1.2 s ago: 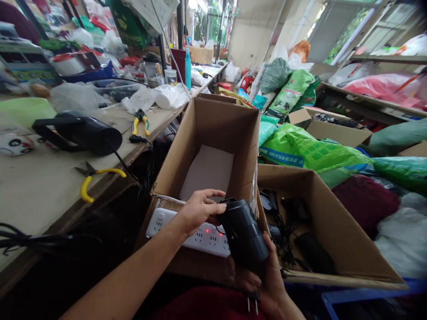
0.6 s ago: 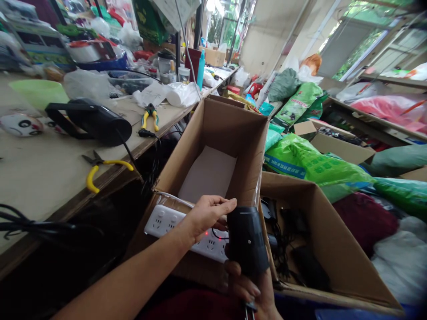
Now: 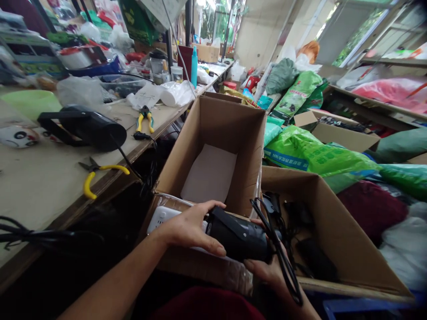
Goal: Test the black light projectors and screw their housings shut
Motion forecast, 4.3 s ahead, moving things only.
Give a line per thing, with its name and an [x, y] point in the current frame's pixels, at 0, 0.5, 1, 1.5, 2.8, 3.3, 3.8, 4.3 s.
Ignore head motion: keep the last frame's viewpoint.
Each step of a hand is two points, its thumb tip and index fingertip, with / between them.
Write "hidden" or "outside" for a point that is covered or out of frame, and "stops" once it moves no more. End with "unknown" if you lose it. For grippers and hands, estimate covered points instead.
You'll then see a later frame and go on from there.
black light projector: [239, 236] [238, 239] [325, 282] outside hidden hidden hidden hidden
black light projector: [270, 205] [270, 205] [270, 205] [270, 205] [252, 216] [240, 221] [203, 190] [202, 199]
left hand: [226, 257]/[226, 206] [227, 265]/[230, 212] [258, 265]/[254, 218] [234, 224]/[226, 208] [274, 207]/[263, 202] [262, 212]/[253, 203] [201, 194]/[194, 182] [190, 200]/[183, 193]
right hand: [245, 263]/[252, 223] [250, 261]/[253, 222] outside/[355, 274] [372, 290]/[377, 289] [307, 230]/[317, 194] [264, 214]/[265, 205] [245, 237]/[248, 236] [231, 251]/[226, 249]

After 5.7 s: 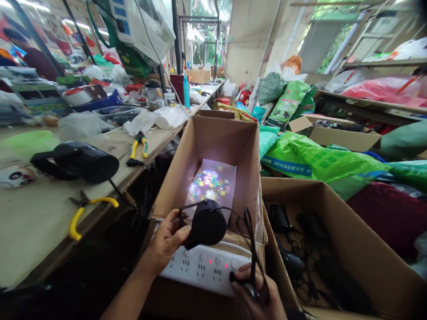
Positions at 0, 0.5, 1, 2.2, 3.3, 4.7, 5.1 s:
black light projector: [207, 224] [233, 239] [238, 245] [235, 268] hidden hidden hidden
black light projector: [293, 265] [293, 265] [293, 265] [293, 265] [293, 265] [280, 281] [215, 261]
left hand: [193, 225]/[188, 218] [218, 271]/[225, 266] [217, 281]/[221, 250] [210, 261]/[217, 224] [235, 265]/[231, 244] [264, 246]/[262, 252] [200, 241]/[199, 237]
right hand: [238, 282]/[239, 280] [247, 263]/[241, 250] [239, 277]/[248, 241] [268, 298]/[240, 249] unknown

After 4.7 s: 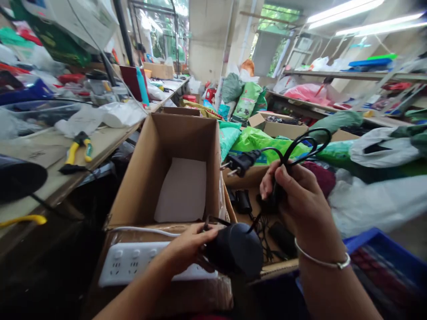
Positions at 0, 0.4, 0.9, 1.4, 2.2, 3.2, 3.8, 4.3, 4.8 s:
black light projector: [234, 251] [180, 253] [168, 234] [173, 228] [179, 220] [173, 226] [174, 229] [177, 229] [190, 225]
left hand: [218, 226]/[221, 232] [158, 237]/[159, 234] [139, 235]/[136, 224] [147, 238]/[144, 229] [155, 231]/[154, 220] [162, 225]/[157, 217] [158, 227]/[157, 219] [155, 226]/[156, 221] [172, 236]/[165, 229]
right hand: [277, 168]/[273, 170] [267, 170]/[274, 160] [234, 204]/[237, 195] [220, 228]/[218, 225] [198, 263]/[196, 262] [206, 266]/[197, 268] [206, 268]/[197, 269] [204, 267]/[194, 263] [207, 248]/[206, 232]

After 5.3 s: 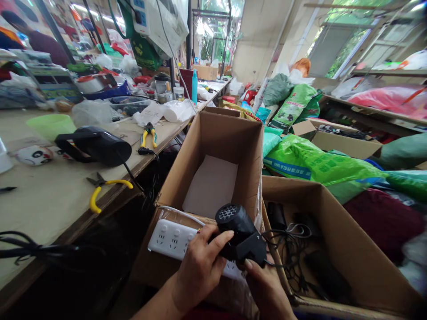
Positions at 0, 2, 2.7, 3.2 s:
right hand: [248, 258]/[251, 232] [30, 250]/[39, 235] [70, 217]/[64, 208] [167, 153]/[169, 157]

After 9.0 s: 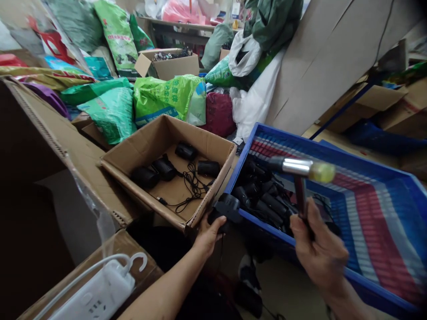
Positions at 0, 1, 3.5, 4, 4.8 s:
black light projector: [225, 212] [263, 242] hidden hidden hidden
black light projector: [209, 169] [209, 169] [188, 149] [9, 296] [79, 313]
small mallet with yellow tip: [301, 191] [325, 217] hidden hidden hidden
left hand: [223, 215]/[215, 207] [260, 268]/[243, 226] [34, 317]/[70, 277] outside/[57, 267] outside
right hand: [281, 221]/[285, 200] [289, 253]/[302, 237] [173, 123]/[181, 126] outside/[30, 198] [124, 213]/[135, 189]

